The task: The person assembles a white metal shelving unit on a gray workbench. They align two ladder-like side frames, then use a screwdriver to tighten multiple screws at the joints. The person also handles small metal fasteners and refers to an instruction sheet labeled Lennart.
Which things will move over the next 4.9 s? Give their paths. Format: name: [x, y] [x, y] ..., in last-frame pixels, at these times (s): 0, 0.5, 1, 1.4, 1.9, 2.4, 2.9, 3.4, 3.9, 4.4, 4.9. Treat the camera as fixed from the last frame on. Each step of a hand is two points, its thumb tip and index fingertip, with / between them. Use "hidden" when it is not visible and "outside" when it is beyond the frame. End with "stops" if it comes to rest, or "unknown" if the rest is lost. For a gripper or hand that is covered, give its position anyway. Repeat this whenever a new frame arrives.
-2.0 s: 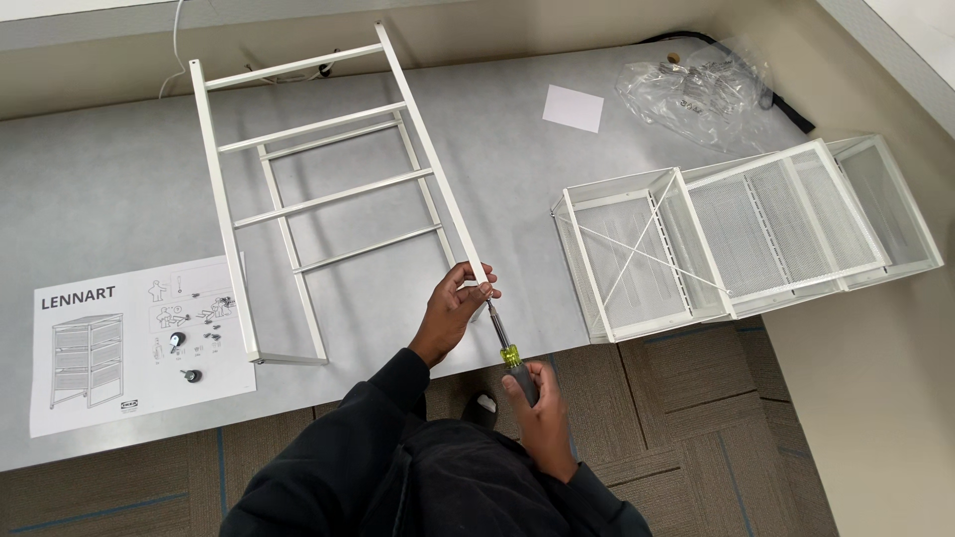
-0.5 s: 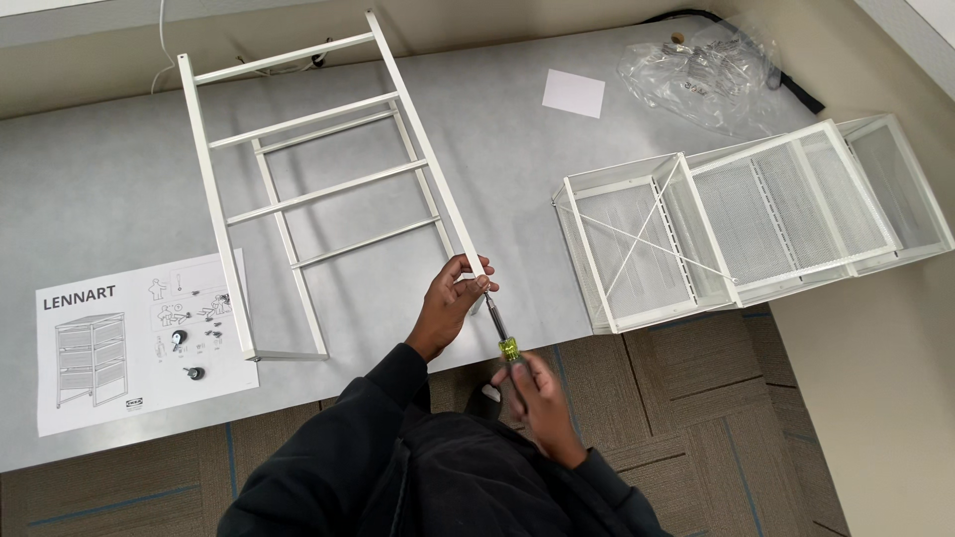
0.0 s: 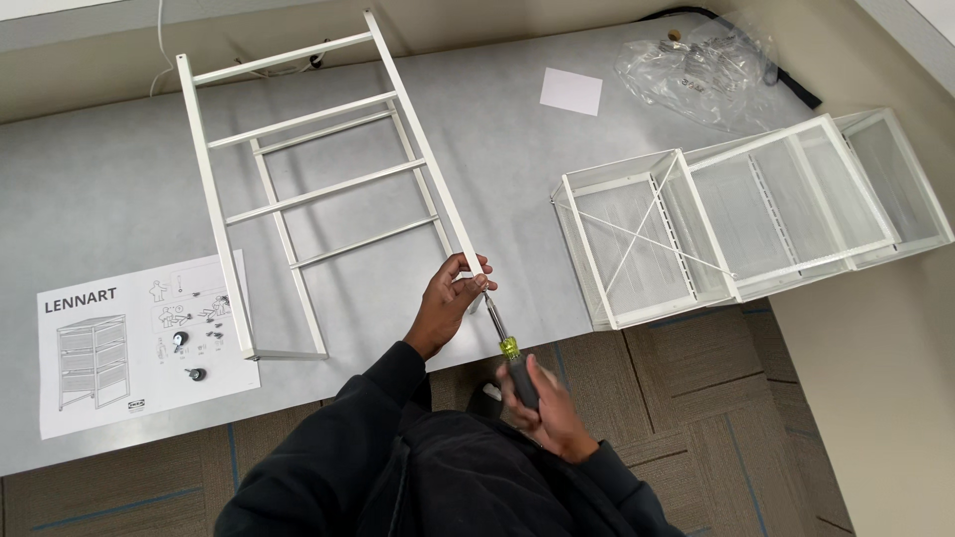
white metal shelving frame: [334, 191] [332, 189] [330, 190] [330, 193] [328, 199] [328, 199] [324, 207] [322, 227] [373, 211] [328, 211] [374, 200]
screwdriver with black and yellow-green handle: [509, 348] [508, 342] [503, 344] [498, 350] [488, 366] [373, 348] [237, 319] [379, 283] [548, 293] [503, 318] [514, 322]
left hand: [484, 277]/[485, 266] [483, 275]/[483, 262] [478, 276]/[479, 265] [476, 281]/[477, 268] [451, 307]/[453, 299] [347, 386]/[350, 380] [279, 351]/[302, 348] [240, 318]/[254, 338] [260, 315]/[253, 322] [409, 309]/[401, 301] [502, 274]/[498, 256]
right hand: [528, 357]/[498, 376] [510, 366]/[523, 357] [503, 361]/[504, 363] [496, 369]/[501, 359] [485, 381]/[475, 388] [369, 359]/[363, 375] [235, 324]/[233, 347] [395, 290]/[365, 315] [565, 300]/[537, 313] [503, 315]/[490, 330] [516, 315]/[505, 325]

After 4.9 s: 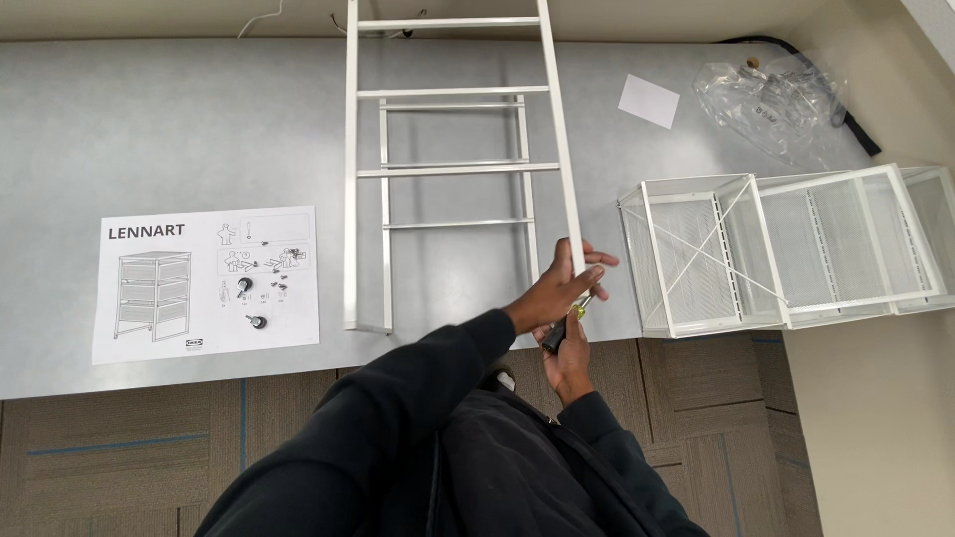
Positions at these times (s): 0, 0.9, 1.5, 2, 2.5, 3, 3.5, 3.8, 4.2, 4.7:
white metal shelving frame: [460, 176] [478, 172] [477, 174] [493, 182] [500, 184] stops
screwdriver with black and yellow-green handle: [571, 316] [453, 331] [436, 310] [473, 321] [476, 380] [483, 402] [473, 410] [464, 405] [460, 400] [461, 394]
small metal screw: hidden hidden hidden hidden hidden [446, 360] [444, 359] [445, 353] [445, 340] [449, 337]
left hand: [597, 268]/[591, 250] [279, 296]/[278, 289] [306, 294]/[304, 292] [333, 297]/[329, 294] [428, 357]/[436, 350] [439, 359]/[447, 354] [442, 358]/[449, 354] [443, 351]/[454, 346] [443, 342]/[456, 337] [444, 336]/[453, 337]
right hand: [575, 310]/[561, 318] [450, 331]/[441, 348] [438, 314]/[421, 326] [475, 325]/[457, 334] [470, 387]/[466, 394] [474, 414]/[482, 404] [475, 414]/[471, 421] [463, 411]/[455, 420] [457, 406]/[447, 415] [454, 402]/[447, 408]

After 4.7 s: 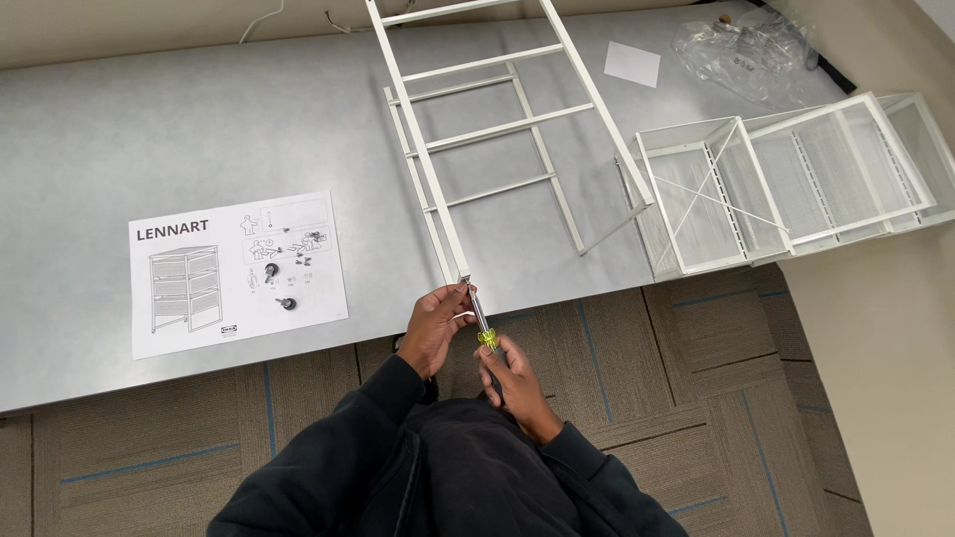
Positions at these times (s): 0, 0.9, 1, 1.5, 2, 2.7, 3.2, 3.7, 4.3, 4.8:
screwdriver with black and yellow-green handle: [488, 339] [495, 341] [499, 344] stops
left hand: [466, 287]/[474, 289] [466, 283]/[473, 270] [470, 286]/[478, 271] [472, 289]/[482, 271] [469, 293]/[473, 276] [485, 267]/[483, 259] stops
right hand: [483, 346]/[476, 355] [485, 364]/[505, 353] [489, 365]/[508, 356] [495, 374]/[509, 362] [516, 367]/[518, 369] [527, 361]/[498, 373] [519, 367]/[512, 373] [520, 365]/[517, 370] [525, 357]/[498, 380] [527, 356]/[497, 377]

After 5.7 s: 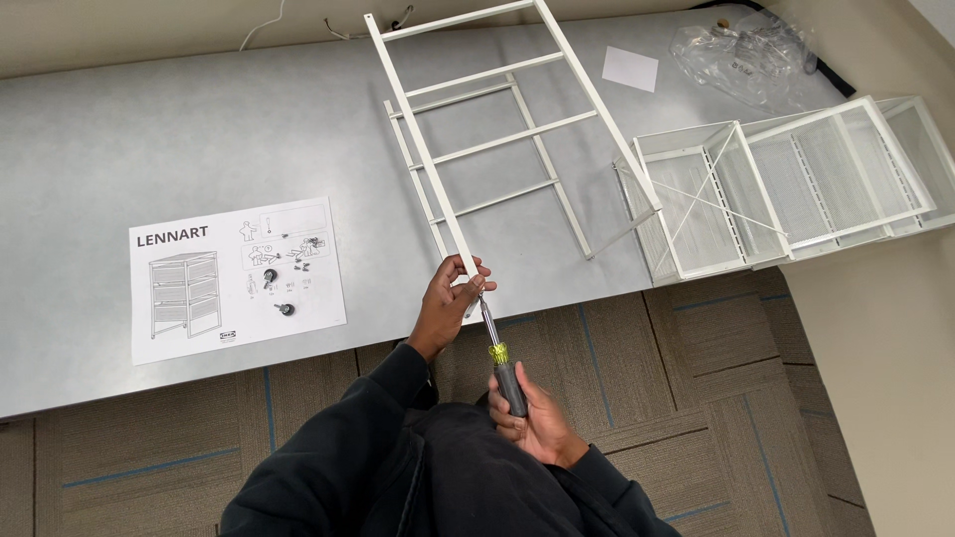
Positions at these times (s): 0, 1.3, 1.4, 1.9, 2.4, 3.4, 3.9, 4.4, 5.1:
white metal shelving frame: [507, 148] [506, 148] [506, 147] [504, 148] [504, 146] [500, 145] [501, 145] [500, 143] [483, 140]
left hand: [482, 278]/[479, 267] [479, 278]/[478, 267] [480, 279]/[477, 267] [476, 278]/[474, 266] [471, 275]/[469, 265] [465, 272]/[464, 262] [462, 272]/[460, 256] [460, 272]/[459, 255] [422, 258]/[418, 241]
right hand: [519, 363]/[491, 385] [503, 373]/[515, 370] [510, 372]/[514, 366] [496, 376]/[519, 364] [516, 354]/[484, 376] [492, 365]/[496, 366] [488, 365]/[506, 360] [497, 352]/[480, 354] [490, 355]/[482, 362]

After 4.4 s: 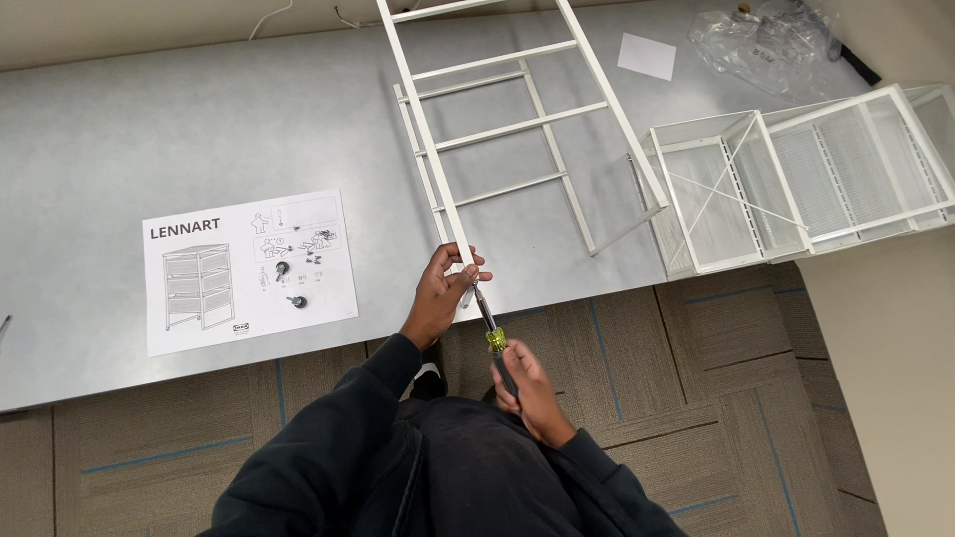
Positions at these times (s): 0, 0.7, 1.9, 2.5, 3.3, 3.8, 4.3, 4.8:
white metal shelving frame: [513, 134] [495, 130] [475, 135] stops
screwdriver with black and yellow-green handle: [497, 340] [497, 340] [519, 322] [503, 337] [552, 365] [563, 360] stops
left hand: [473, 266]/[471, 249] [435, 252]/[430, 234] [330, 277]/[329, 269] [342, 288]/[339, 280] [368, 307]/[360, 293] [393, 310]/[388, 307] [385, 309]/[380, 308] [407, 321]/[393, 309]
right hand: [509, 346]/[491, 349] [502, 350]/[493, 356] [518, 332]/[512, 336] [508, 347]/[503, 349] [559, 380]/[553, 378] [570, 373]/[563, 372] stops

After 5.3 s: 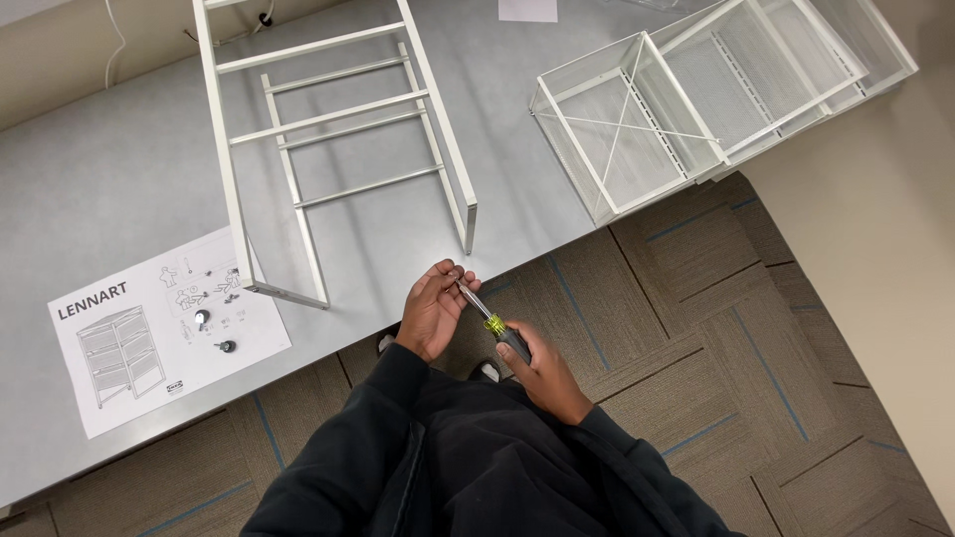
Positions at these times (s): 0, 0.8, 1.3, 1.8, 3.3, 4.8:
screwdriver with black and yellow-green handle: [494, 324] [501, 338] [502, 309] [498, 271] stops
small metal screw: [457, 280] [470, 288] [480, 256] [479, 215] stops
left hand: [453, 277]/[451, 267] [467, 284]/[468, 274] [480, 254]/[477, 236] [478, 214]/[469, 200] [474, 223]/[477, 205] [475, 224]/[478, 207]
right hand: [501, 344]/[500, 328] [508, 353]/[503, 342] [508, 321]/[495, 316] [503, 283]/[492, 283] stops

